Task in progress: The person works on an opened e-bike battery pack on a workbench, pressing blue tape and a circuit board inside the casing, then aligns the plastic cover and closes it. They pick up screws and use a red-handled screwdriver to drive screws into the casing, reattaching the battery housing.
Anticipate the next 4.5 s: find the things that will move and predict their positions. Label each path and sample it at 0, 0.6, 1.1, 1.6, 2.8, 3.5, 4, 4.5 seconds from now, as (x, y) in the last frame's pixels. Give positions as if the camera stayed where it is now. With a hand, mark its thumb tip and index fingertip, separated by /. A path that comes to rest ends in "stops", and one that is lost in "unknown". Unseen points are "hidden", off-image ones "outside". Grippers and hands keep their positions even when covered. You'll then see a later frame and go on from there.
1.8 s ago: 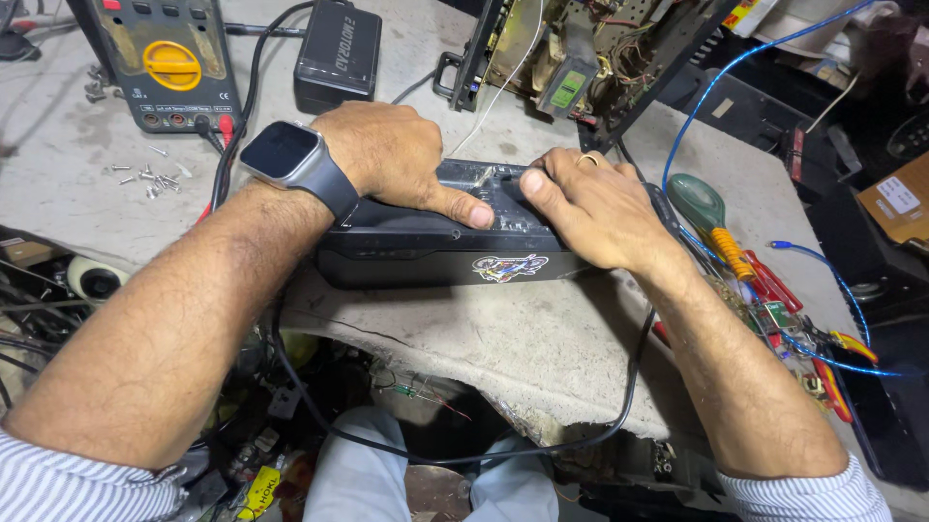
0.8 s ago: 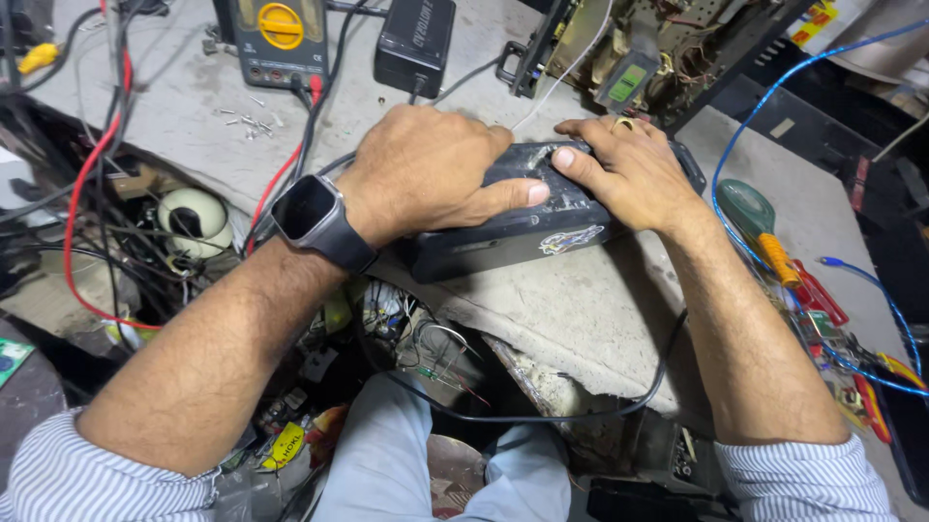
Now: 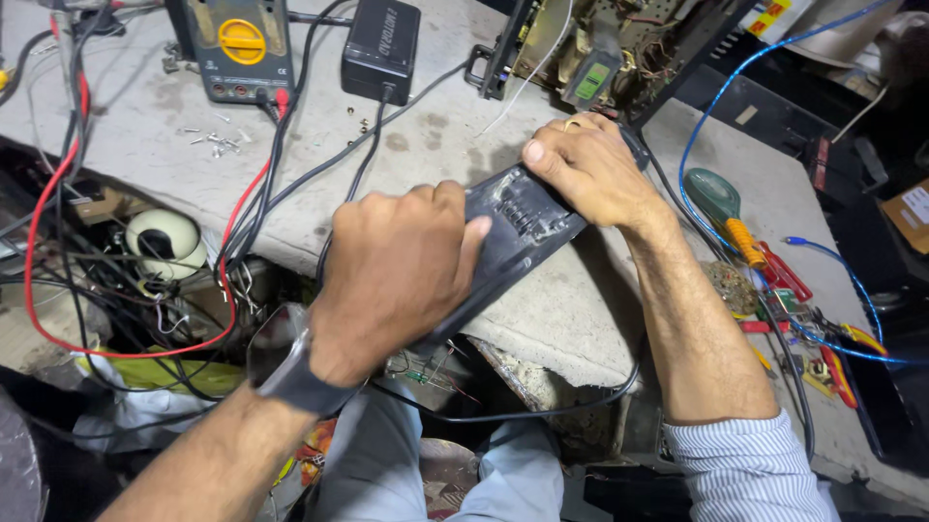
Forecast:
black e-bike battery pack: (508, 239) (503, 261) (541, 291) (548, 313) (527, 300) (510, 243) (501, 232) (518, 209)
left hand: (492, 237)/(446, 224) (429, 327)/(419, 298) (503, 398)/(446, 267) (511, 407)/(470, 279) (490, 377)/(451, 253) (440, 253)/(434, 239) (421, 230)/(433, 224) (405, 206)/(425, 221)
right hand: (529, 153)/(542, 172) (525, 150)/(522, 181) (629, 210)/(596, 187) (590, 259)/(566, 207) (567, 231)/(550, 202) (509, 111)/(514, 153) (501, 163)/(488, 106) (418, 275)/(457, 207)

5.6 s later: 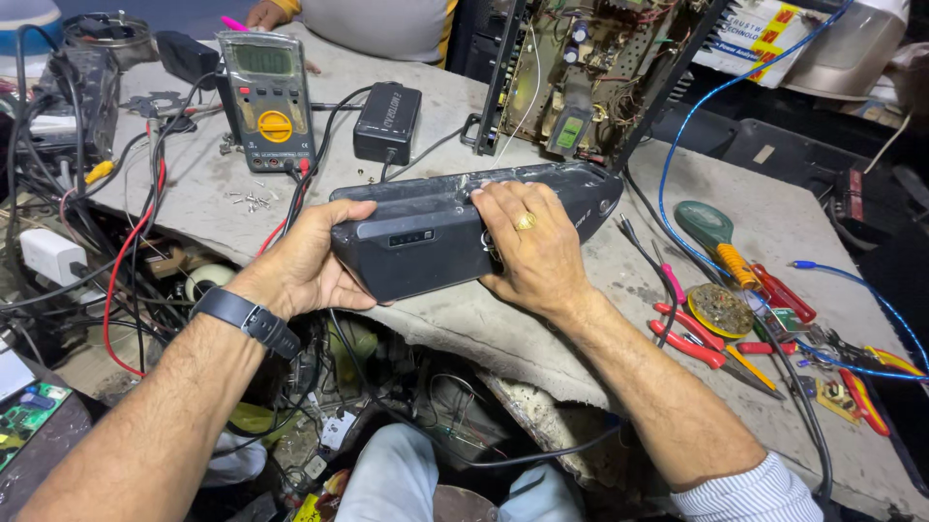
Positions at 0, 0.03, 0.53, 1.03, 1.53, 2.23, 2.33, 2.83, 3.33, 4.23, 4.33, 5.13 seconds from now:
black e-bike battery pack: (479, 228) (479, 229) (489, 232) (519, 235) (531, 225) (530, 238) stops
left hand: (369, 200)/(397, 241) (369, 199)/(398, 242) (374, 224)/(411, 234) (436, 259)/(440, 273) (419, 230)/(427, 241) (480, 338)/(377, 225) (483, 341)/(380, 223) (419, 285)/(376, 213) (237, 195)/(231, 179) (225, 212)/(221, 200) (220, 180)/(219, 182) (441, 182)/(439, 187)
right hand: (483, 265)/(477, 190) (483, 261)/(477, 191) (501, 286)/(493, 207) (539, 287)/(535, 213) (544, 284)/(542, 205) (553, 279)/(564, 194) (555, 279)/(565, 196) (569, 246)/(593, 179) (605, 240)/(627, 204) (603, 239)/(619, 218) (618, 237)/(634, 222) (468, 200)/(476, 181)

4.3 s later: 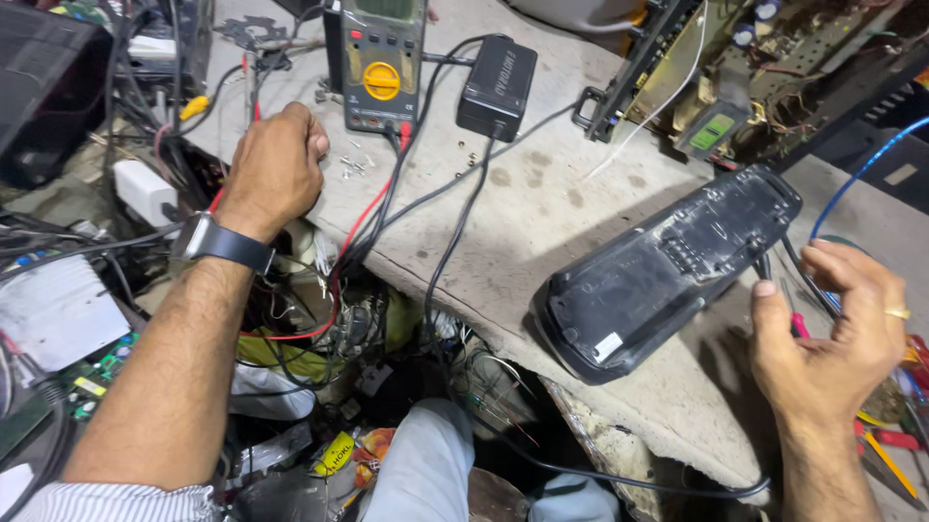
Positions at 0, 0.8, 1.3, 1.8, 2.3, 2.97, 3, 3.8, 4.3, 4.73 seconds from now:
black e-bike battery pack: (671, 268) (671, 268) (671, 268) (675, 245) (662, 245) (658, 250) (658, 250) (663, 263) stops
small silver screw: hidden hidden (625, 264) (567, 310) (565, 310) (563, 319) stops
left hand: (315, 136)/(313, 138) (631, 228)/(614, 225) (606, 375)/(583, 368) (588, 386)/(555, 380) (578, 392)/(548, 383) (579, 394)/(543, 379) (579, 394)/(542, 379) (598, 377)/(559, 360) (599, 352)/(570, 343) (586, 403)/(555, 362)
right hand: (777, 291)/(809, 281) (639, 242)/(652, 217) (634, 276)/(628, 248) (581, 316)/(572, 299) (584, 325)/(575, 302) (579, 326)/(569, 310) (577, 327)/(568, 311) (593, 373)/(584, 356) (595, 356)/(597, 335) (614, 364)/(609, 351)

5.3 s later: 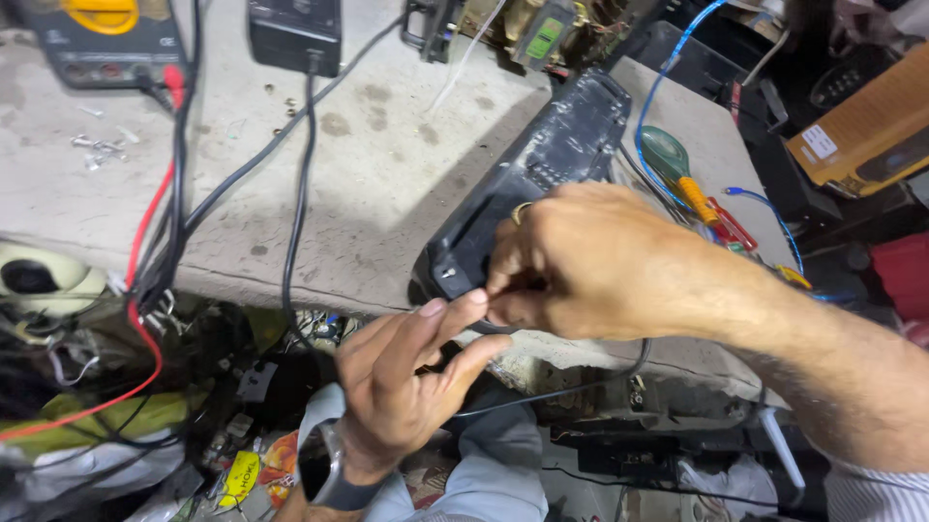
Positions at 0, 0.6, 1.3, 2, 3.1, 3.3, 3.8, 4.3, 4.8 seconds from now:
black e-bike battery pack: (530, 181) (464, 193) (538, 194) (459, 190) (522, 199) (527, 196) stops
red-handled screwdriver: (742, 235) (742, 235) (742, 235) (718, 228) (730, 199) (713, 186) (745, 121) (675, 122) (689, 129)
left hand: (501, 346)/(429, 307) (353, 347)/(371, 322) (486, 333)/(467, 293) (373, 328)/(385, 325) (482, 337)/(452, 300) (482, 337)/(457, 298) (497, 336)/(483, 287) stops
right hand: (502, 315)/(495, 296) (504, 365)/(501, 330) (507, 338)/(509, 290) (705, 234)/(722, 230) (745, 185)/(781, 162) (651, 210)/(651, 202) (643, 183)/(650, 167) (587, 190)/(594, 184) (590, 209)/(598, 190)

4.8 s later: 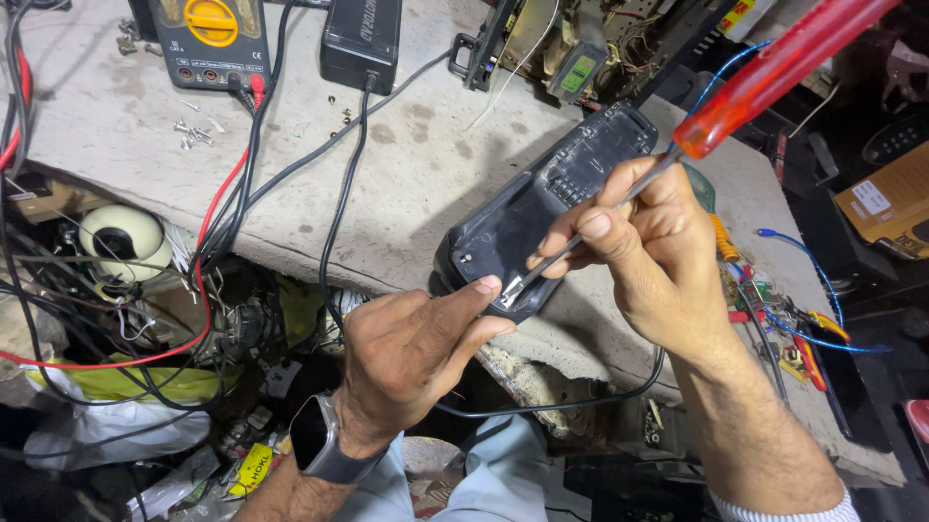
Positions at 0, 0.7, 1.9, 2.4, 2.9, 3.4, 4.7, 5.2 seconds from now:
black e-bike battery pack: (544, 203) (545, 199) (539, 200) (533, 218) (538, 232) (560, 201) stops
red-handled screwdriver: (690, 142) (660, 158) (673, 128) (594, 105) (589, 122) (592, 113) (585, 123) (587, 120)
right hand: (596, 212)/(606, 197) (562, 245)/(570, 244) (564, 194)/(572, 180) (513, 202)/(531, 182) (489, 199)/(514, 194) (483, 198)/(507, 202) (479, 210)/(489, 196) (482, 215)/(503, 210)

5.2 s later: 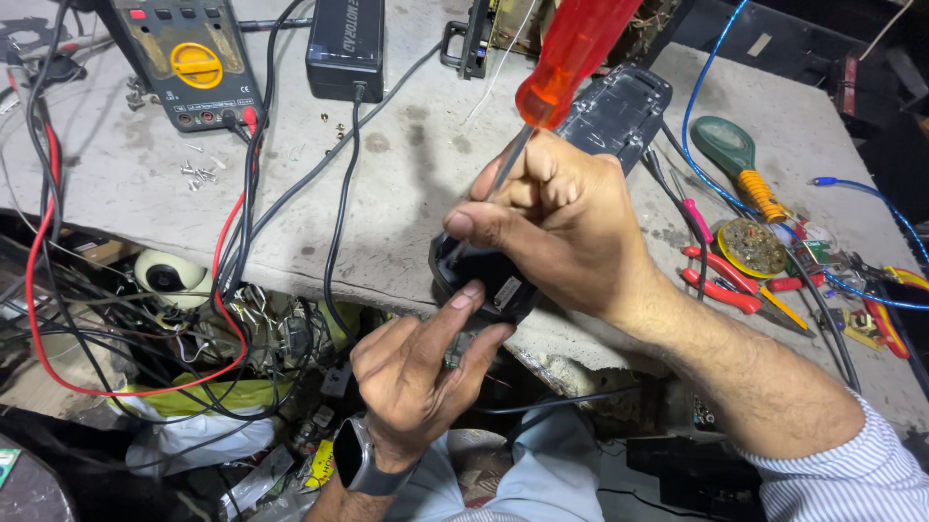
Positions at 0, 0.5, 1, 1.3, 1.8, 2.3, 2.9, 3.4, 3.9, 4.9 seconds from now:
black e-bike battery pack: (552, 188) (536, 190) (537, 187) (537, 189) (537, 193) (547, 200) (536, 198) (563, 187) (554, 181) (542, 225)
red-handled screwdriver: (540, 106) (650, 118) (642, 131) (630, 134) (623, 139) (604, 140) (684, 101) (766, 156) (728, 221) (750, 239)
left hand: (499, 324)/(460, 290) (510, 330)/(466, 285) (510, 330)/(463, 286) (509, 329)/(466, 284) (506, 329)/(464, 287) (525, 339)/(467, 286) (506, 325)/(472, 261) (476, 213)/(463, 142) (609, 279)/(627, 144) (598, 325)/(615, 196)
right hand: (463, 216)/(485, 208) (561, 228)/(581, 191) (564, 250)/(555, 227) (535, 232)/(554, 234) (540, 229)/(553, 226) (525, 230)/(541, 207) (593, 203)/(604, 187) (725, 196)/(719, 186) (701, 242)/(711, 218) (796, 256)/(781, 221)

